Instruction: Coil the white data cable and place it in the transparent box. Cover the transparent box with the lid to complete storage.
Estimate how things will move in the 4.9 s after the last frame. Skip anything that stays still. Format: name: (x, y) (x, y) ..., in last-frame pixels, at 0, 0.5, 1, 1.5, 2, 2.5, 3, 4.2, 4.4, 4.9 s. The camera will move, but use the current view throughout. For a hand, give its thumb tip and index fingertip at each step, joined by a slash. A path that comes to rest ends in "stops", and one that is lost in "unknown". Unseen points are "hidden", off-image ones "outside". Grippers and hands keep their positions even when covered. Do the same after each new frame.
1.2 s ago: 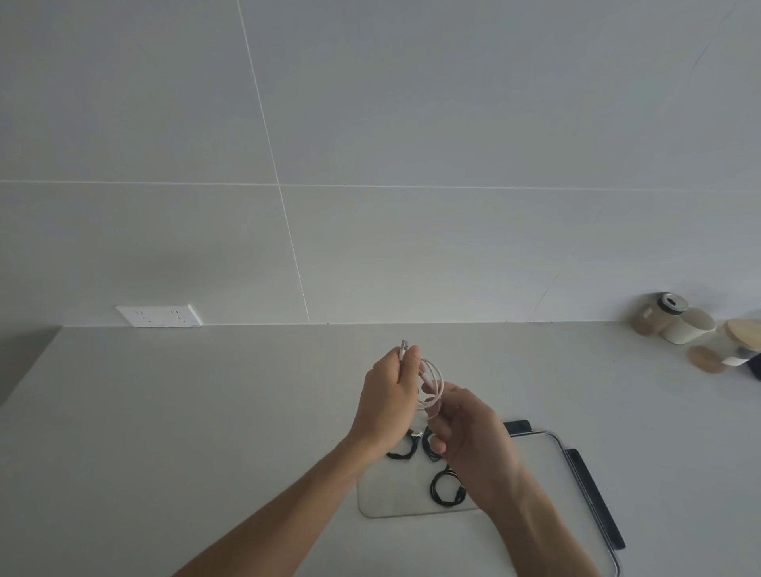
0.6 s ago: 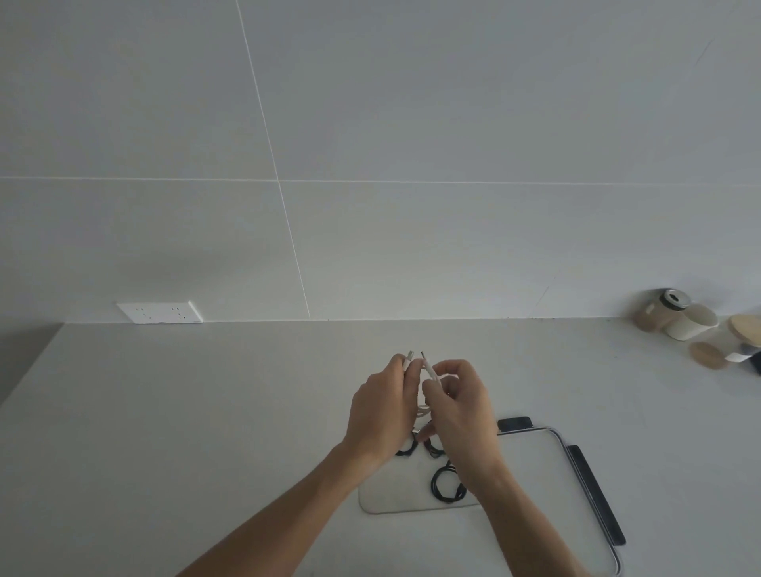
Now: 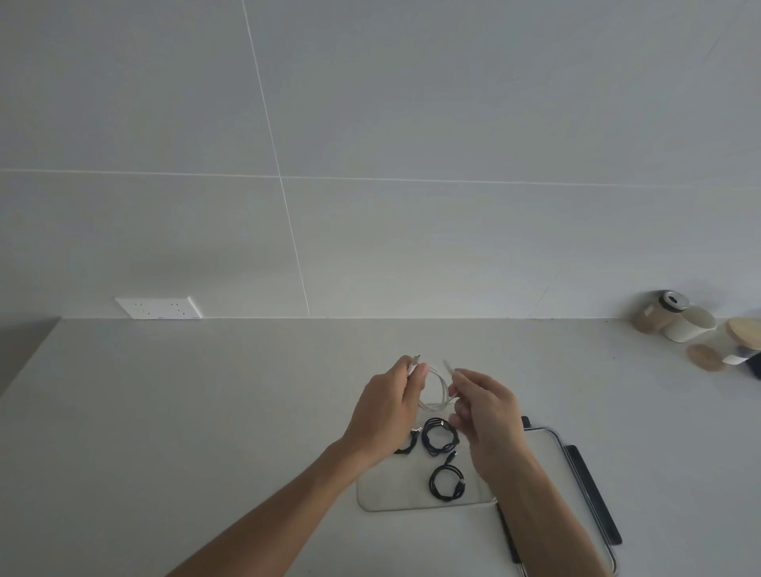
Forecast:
white data cable: (430, 389) (422, 385) (422, 388) (418, 402) (410, 420) (404, 488) hidden hidden (396, 487) (396, 487)
clear lid with black latches: (554, 502) (554, 502) (554, 502) (554, 502) (554, 502) (554, 502) (548, 498) (580, 444) (560, 407) (431, 442)
left hand: (425, 363)/(419, 390) (416, 355)/(408, 382) (425, 372)/(409, 397) (427, 386)/(413, 410) (404, 413)/(411, 422) (393, 469)/(390, 471) (477, 443)/(471, 439) (603, 435)/(598, 406) (547, 380)/(501, 328) (361, 433)/(360, 420)
right hand: (453, 377)/(447, 373) (428, 386)/(413, 387) (432, 381)/(428, 381) (421, 394)/(425, 414) (421, 427)/(419, 430) (412, 478)/(420, 485) (504, 444)/(503, 456) (668, 503)/(667, 500) (657, 439)/(639, 442) (497, 416)/(499, 445)

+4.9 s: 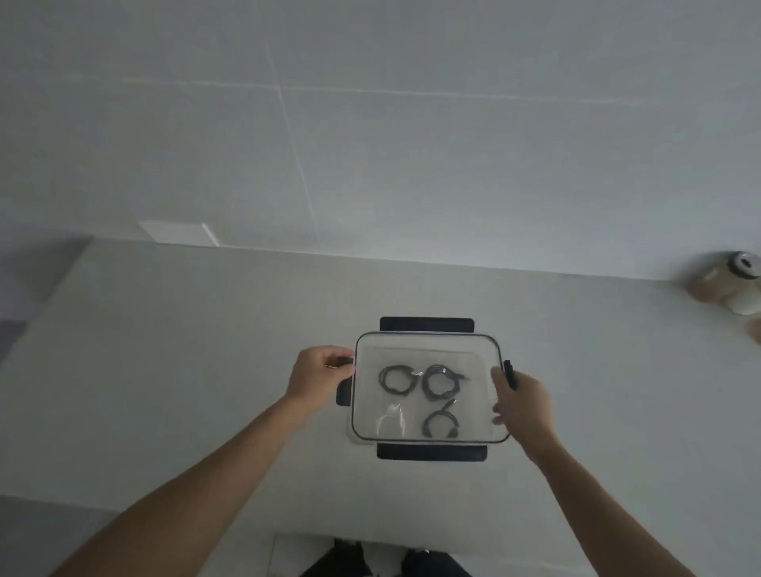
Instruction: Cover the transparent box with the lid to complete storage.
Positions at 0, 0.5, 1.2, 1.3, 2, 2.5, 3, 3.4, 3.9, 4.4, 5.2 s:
clear lid with black latches: (428, 388) (422, 400) (417, 399) (417, 399) (417, 398) (415, 394) (416, 395) (415, 395) (418, 391) stops
left hand: (353, 371)/(354, 358) (346, 378)/(355, 379) (346, 373)/(348, 369) (347, 372)/(348, 371) (361, 391)/(355, 396) (419, 372)/(413, 339) (420, 371)/(414, 337) (420, 372)/(414, 336) (420, 368)/(413, 332) (422, 364)/(413, 330) (435, 366)/(422, 334)
right hand: (498, 370)/(496, 399) (487, 385)/(501, 408) (482, 381)/(491, 408) (480, 383)/(488, 405) (484, 398)/(479, 402) (431, 452)/(459, 391) (436, 434)/(454, 401) (425, 459)/(459, 404) (443, 454)/(463, 430) (439, 429)/(439, 439) (438, 450)/(479, 395)

